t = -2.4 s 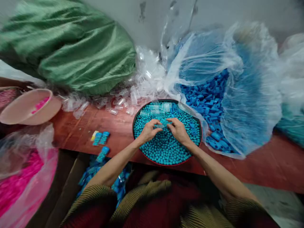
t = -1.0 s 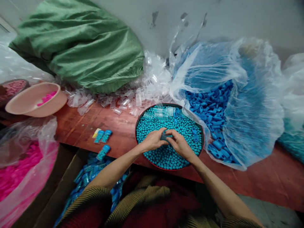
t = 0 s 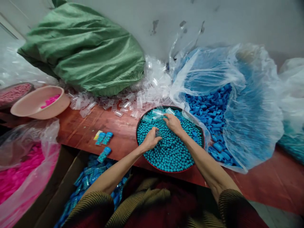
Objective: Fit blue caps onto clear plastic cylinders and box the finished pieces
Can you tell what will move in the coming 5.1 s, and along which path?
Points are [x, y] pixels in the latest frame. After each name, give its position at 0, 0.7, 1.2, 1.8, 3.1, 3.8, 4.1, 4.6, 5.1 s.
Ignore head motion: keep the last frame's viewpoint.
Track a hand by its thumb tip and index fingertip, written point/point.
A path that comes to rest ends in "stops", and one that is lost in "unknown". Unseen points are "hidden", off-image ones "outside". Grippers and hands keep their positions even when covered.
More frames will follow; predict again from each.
stack of clear plastic cylinders: [157, 134] [164, 135] [159, 129] [160, 137] [164, 136] [166, 137] [163, 136] [159, 136] [150, 132]
left hand: [162, 138]/[160, 132] [163, 146]/[165, 133] [164, 135]/[161, 125] [160, 145]/[161, 134] [166, 144]/[164, 128] [168, 145]/[167, 130] [170, 147]/[164, 127] [159, 143]/[157, 126] [147, 138]/[151, 125]
right hand: [164, 119]/[163, 115] [167, 129]/[162, 124] [164, 124]/[162, 115] [165, 127]/[160, 125] [167, 134]/[160, 129] [165, 127]/[162, 123] [172, 130]/[170, 127] [169, 134]/[167, 133] [178, 123]/[175, 123]

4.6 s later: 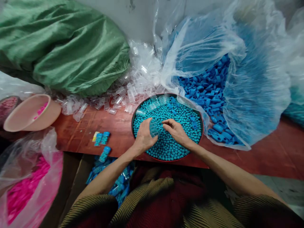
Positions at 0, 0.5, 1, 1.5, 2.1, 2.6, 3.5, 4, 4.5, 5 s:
stack of clear plastic cylinders: [154, 128] [147, 124] [154, 121] hidden hidden hidden hidden hidden hidden hidden
clear bead-filled cylinder: hidden hidden hidden hidden hidden [158, 122] [158, 125] [157, 127] [160, 130] [159, 130]
blue plastic cap: hidden hidden hidden hidden hidden [176, 121] [163, 123] [162, 125] [163, 130] [163, 129]
left hand: [156, 134]/[151, 118] [145, 131]/[147, 117] [155, 129]/[154, 115] [165, 124]/[165, 114] [161, 129]/[160, 122] [162, 124]/[161, 122] [161, 128]/[162, 123] [161, 129]/[162, 121] [162, 135]/[163, 126] [162, 134]/[162, 122]
right hand: [164, 124]/[162, 123] [174, 110]/[171, 111] [166, 107]/[163, 112] [155, 115]/[155, 112] [186, 120]/[188, 118] [174, 122]/[172, 120] [164, 123]/[161, 123] [165, 128]/[160, 126] [166, 128]/[163, 119] [159, 139]/[160, 123]

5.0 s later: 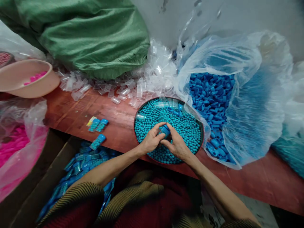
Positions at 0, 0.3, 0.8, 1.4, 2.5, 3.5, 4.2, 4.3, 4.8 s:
clear bead-filled cylinder: [162, 130] [163, 131] [162, 131] [146, 130] [106, 142] stops
blue plastic cap: [166, 131] [166, 132] [167, 131] [151, 131] [109, 135] stops
blue plastic cap: hidden hidden hidden hidden [174, 128] [168, 122] [168, 124] stops
left hand: [165, 135]/[166, 123] [164, 137]/[168, 125] [164, 135]/[167, 126] [149, 134]/[150, 127] [165, 127]/[165, 124] [167, 127]/[167, 118] [168, 130]/[168, 121] stops
right hand: [160, 139]/[164, 124] [170, 129]/[165, 128] [160, 142]/[164, 127] [161, 132]/[159, 125] [172, 131]/[172, 128] [168, 124]/[166, 123] [170, 125]/[167, 128] [169, 128]/[166, 129] [170, 127]/[167, 120]

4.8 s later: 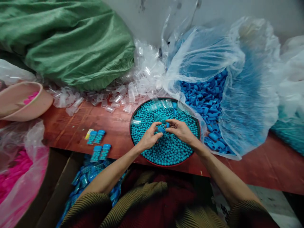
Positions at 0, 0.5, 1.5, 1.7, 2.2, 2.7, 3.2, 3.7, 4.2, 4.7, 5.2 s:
clear bead-filled cylinder: [159, 129] [161, 135] [93, 154] stops
blue plastic cap: [161, 129] [162, 130] [99, 149] stops
clear bead-filled cylinder: hidden hidden hidden hidden hidden hidden [161, 122] [163, 125] [162, 126] [161, 128] [162, 130]
blue plastic cap: hidden hidden hidden hidden hidden [177, 118] [170, 121] [168, 124] [166, 125] [165, 127] [166, 131]
left hand: [163, 134]/[163, 125] [164, 134]/[163, 127] [122, 135]/[124, 132] [157, 126]/[159, 122] [164, 125]/[166, 121] [163, 120]/[165, 118] [163, 123]/[163, 123] [167, 129]/[167, 119] [165, 130]/[166, 119] [166, 131]/[167, 124] [165, 132]/[165, 125]
right hand: [165, 129]/[162, 122] [155, 142]/[160, 124] [176, 115]/[175, 114] [178, 125]/[177, 124] [171, 125]/[172, 124] [174, 121]/[174, 117] [169, 124]/[168, 119] [168, 122]/[170, 126] [167, 125]/[167, 126] [167, 129]/[165, 130] [169, 126]/[168, 119]

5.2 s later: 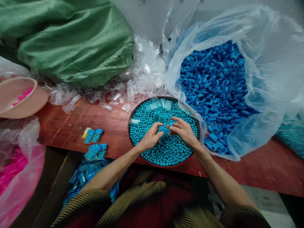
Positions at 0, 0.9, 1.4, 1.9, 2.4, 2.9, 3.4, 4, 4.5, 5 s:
clear bead-filled cylinder: [161, 130] [158, 132] [134, 132] [107, 133] stops
blue plastic cap: [166, 131] [158, 128] [136, 128] [110, 127] stops
handful of blue plastic caps: hidden hidden [200, 109] [196, 108] [174, 123] stops
clear bead-filled cylinder: hidden hidden hidden hidden hidden [160, 120] [156, 124] [159, 128] stops
blue plastic cap: hidden hidden hidden hidden hidden hidden [176, 125] [167, 131] [164, 128] [163, 127]
left hand: [164, 132]/[164, 125] [161, 131]/[162, 126] [123, 124]/[122, 118] [162, 120]/[163, 114] [164, 122]/[165, 118] [162, 123]/[162, 119] [159, 126]/[159, 122] [160, 129]/[160, 125] [163, 131]/[164, 124] [163, 130]/[164, 123]
right hand: [169, 126]/[167, 119] [153, 140]/[157, 124] [200, 111]/[196, 105] [194, 111]/[191, 106] [186, 114]/[182, 111] [173, 116]/[172, 109] [177, 128]/[174, 121] [169, 137]/[166, 137] [166, 128]/[162, 126] [167, 130]/[163, 130]

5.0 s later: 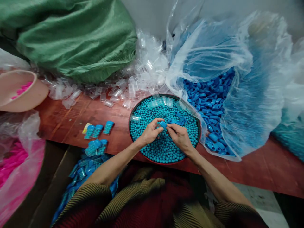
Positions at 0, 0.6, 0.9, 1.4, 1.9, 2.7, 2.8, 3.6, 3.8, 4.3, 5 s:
clear bead-filled cylinder: [161, 125] [161, 128] [161, 127] [160, 131] [115, 126] [111, 133] stops
blue plastic cap: [164, 125] [165, 129] [165, 127] [161, 127] [119, 124] [115, 128] stops
clear bead-filled cylinder: hidden hidden hidden hidden hidden [162, 116] [162, 115] [161, 120] [160, 123] [161, 125] [162, 130]
blue plastic cap: hidden hidden hidden hidden hidden [167, 116] [166, 114] [164, 119] [164, 123] [165, 126] [164, 125]
left hand: [164, 128]/[165, 121] [164, 131]/[165, 125] [164, 131]/[165, 120] [165, 130]/[164, 127] [119, 126]/[118, 120] [162, 118]/[164, 114] [163, 117]/[165, 115] [166, 123]/[166, 113] [164, 125]/[166, 119] [164, 129]/[165, 119] [166, 128]/[167, 123]
right hand: [167, 128]/[164, 128] [170, 129]/[168, 121] [162, 133]/[161, 123] [153, 140]/[159, 124] [172, 126]/[172, 121] [170, 118]/[168, 114] [168, 117]/[165, 112] [168, 121]/[164, 123] [167, 125]/[164, 127] [167, 124]/[166, 116] [153, 136]/[164, 120]

